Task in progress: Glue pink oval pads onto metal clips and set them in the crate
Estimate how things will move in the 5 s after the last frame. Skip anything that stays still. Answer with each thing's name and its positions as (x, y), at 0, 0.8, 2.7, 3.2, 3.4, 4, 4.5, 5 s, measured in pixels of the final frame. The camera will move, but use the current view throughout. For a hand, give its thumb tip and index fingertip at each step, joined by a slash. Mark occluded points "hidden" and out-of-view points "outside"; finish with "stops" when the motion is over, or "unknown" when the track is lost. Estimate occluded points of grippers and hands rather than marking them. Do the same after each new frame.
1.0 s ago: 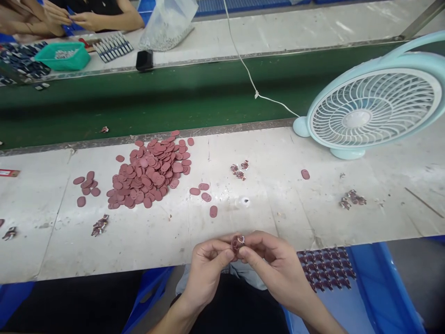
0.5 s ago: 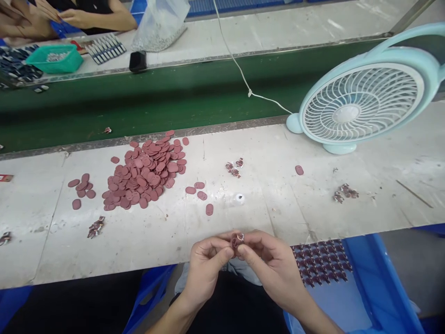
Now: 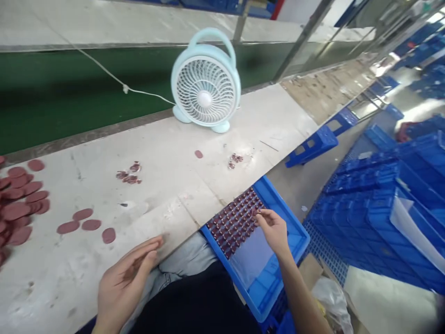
blue plastic crate of finished clips: (252, 243) (252, 243) hidden (283, 264) (280, 262) (195, 228) stops
left hand: (157, 253)/(158, 246) (160, 249)/(159, 240) (166, 251)/(162, 243) (166, 250)/(162, 240) (165, 250)/(162, 240) (163, 260)/(168, 251) (108, 286)/(123, 274) (66, 288)/(94, 271)

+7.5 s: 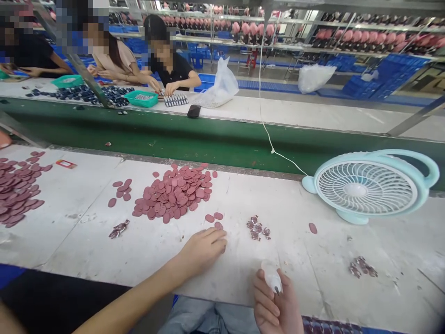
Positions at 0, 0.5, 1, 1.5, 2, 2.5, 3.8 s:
translucent glue bottle: (271, 276) (271, 280) (272, 283) (278, 298) (275, 292) (301, 287) (291, 297)
pink oval pad: (221, 253) (220, 263) (222, 267) (231, 290) (243, 291) (255, 293) (237, 288)
pink oval pad: (218, 216) (220, 241) stops
left hand: (221, 244)/(227, 241) (219, 269)/(226, 254) (225, 272)/(224, 273) (250, 296)/(247, 287) (250, 299)/(260, 296) (250, 311)/(259, 298) (239, 302)/(240, 275)
right hand: (275, 271)/(263, 276) (275, 273)/(263, 278) (276, 275)/(263, 282) (287, 288)/(265, 294) (282, 280)/(262, 285) (310, 281)/(293, 279) (289, 294)/(275, 284)

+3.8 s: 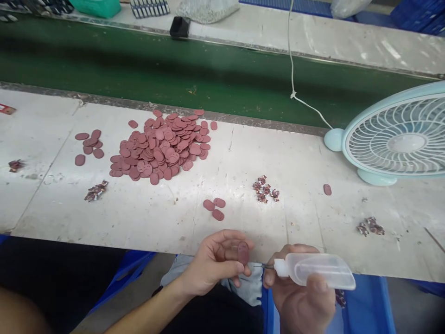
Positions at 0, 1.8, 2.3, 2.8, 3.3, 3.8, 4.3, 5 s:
translucent glue bottle: (316, 270) (306, 286) (309, 289) (311, 292) (308, 293) (310, 225) stops
pink oval pad: (243, 253) (245, 256) (246, 258) (244, 258) (245, 258) (234, 248) (224, 244) (227, 249)
left hand: (247, 270)/(247, 241) (244, 261)/(248, 245) (244, 263)/(247, 247) (243, 261)/(247, 246) (243, 263)/(246, 247) (231, 251)/(235, 238) (221, 244)/(227, 233) (224, 250)/(230, 240)
right hand: (317, 269)/(293, 254) (281, 274)/(284, 252) unknown

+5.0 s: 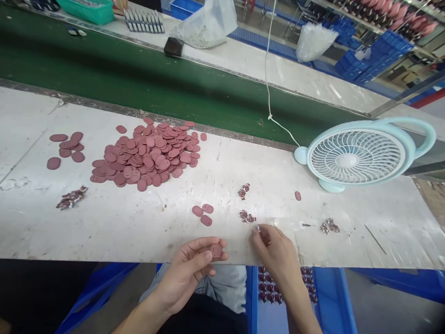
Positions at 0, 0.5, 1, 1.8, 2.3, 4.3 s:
pink oval pad: (216, 250) (223, 251) (226, 259) (230, 258) (242, 263) hidden
maroon and silver metal clip: (259, 230) (262, 261) (237, 259) (237, 259) (248, 259) hidden
left hand: (214, 251)/(219, 242) (222, 257)/(225, 243) (227, 272)/(222, 264) (228, 266)/(229, 266) (225, 265)/(227, 259) unknown
right hand: (257, 230)/(256, 230) (262, 266)/(258, 255) (236, 266)/(230, 257) (235, 270)/(231, 258) (249, 267)/(248, 260) (310, 298)/(287, 295)

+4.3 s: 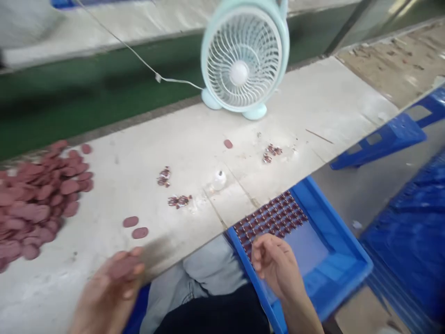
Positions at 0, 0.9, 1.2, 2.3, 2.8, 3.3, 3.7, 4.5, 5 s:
translucent glue bottle: (218, 181) (235, 233) (232, 251) (235, 262) (228, 266) (222, 269) (226, 194) (226, 185) (226, 185)
pink oval pad: hidden (154, 278) (163, 280) (157, 283) (156, 281) (157, 279) (144, 280) (120, 284) (115, 283)
maroon and silver metal clip: hidden hidden hidden hidden hidden hidden hidden (186, 211) (184, 227)
right hand: (264, 236)/(249, 245) (216, 240)/(205, 236) (201, 264)/(200, 244) (199, 273)/(203, 247) (195, 277)/(194, 253) (192, 274)/(194, 251) (229, 186)/(217, 186) (186, 216)/(186, 213) (187, 228)/(185, 229)

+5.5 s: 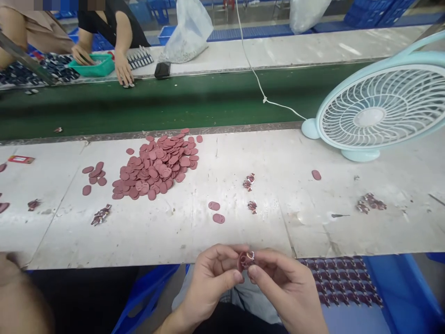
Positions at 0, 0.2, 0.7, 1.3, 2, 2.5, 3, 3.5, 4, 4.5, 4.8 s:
translucent glue bottle: (315, 218) (315, 218) (315, 218) (315, 218) (315, 218) (315, 218) (315, 218) (317, 226) (324, 290) (325, 294) (328, 293)
pink oval pad: (242, 262) (242, 259) (243, 260) (250, 259) outside (293, 327) hidden hidden hidden hidden hidden
pink oval pad: (218, 218) (218, 218) (218, 218) (218, 218) hidden hidden (220, 247) (249, 264) (259, 263) stops
maroon and silver metal clip: (249, 258) (248, 257) (250, 258) (256, 257) outside (295, 329) hidden hidden hidden hidden hidden
left hand: (242, 273)/(236, 261) (243, 269)/(237, 267) (238, 266)/(239, 271) (246, 269)/(248, 266) unknown
right hand: (248, 266)/(246, 260) (248, 265)/(246, 259) (248, 267)/(250, 263) (257, 265)/(257, 259) outside (291, 327)/(290, 327) (353, 299)/(327, 296) (333, 219)/(313, 217) (311, 282)/(309, 261) (313, 285)/(311, 264) (319, 285)/(312, 264)

